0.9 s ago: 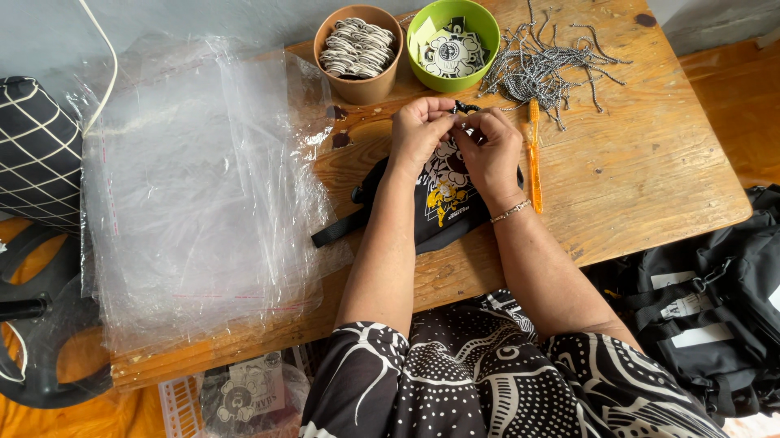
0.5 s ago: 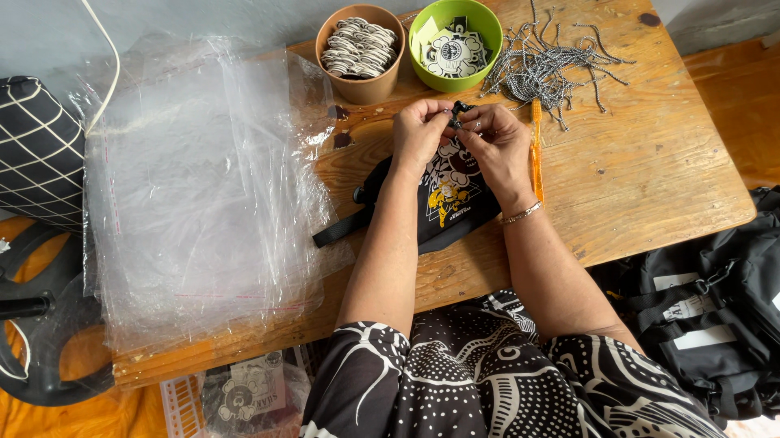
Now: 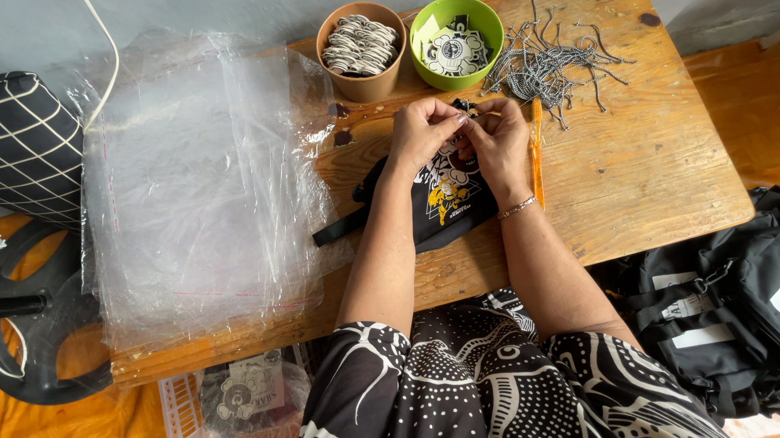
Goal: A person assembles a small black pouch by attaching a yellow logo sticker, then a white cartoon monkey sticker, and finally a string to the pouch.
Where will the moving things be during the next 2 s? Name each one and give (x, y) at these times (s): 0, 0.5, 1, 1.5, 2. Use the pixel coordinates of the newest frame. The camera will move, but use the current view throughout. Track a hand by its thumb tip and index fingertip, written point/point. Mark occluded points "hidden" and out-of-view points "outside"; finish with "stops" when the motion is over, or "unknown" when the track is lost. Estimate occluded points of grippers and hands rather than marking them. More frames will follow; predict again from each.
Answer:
left hand: (460, 120)/(460, 114) (463, 114)/(465, 104) (452, 126)/(456, 117) (454, 138)/(464, 117) (455, 126)/(469, 117)
right hand: (461, 119)/(478, 109) (456, 121)/(462, 125) (462, 120)/(463, 124) (459, 128)/(463, 125) (473, 122)/(468, 117)

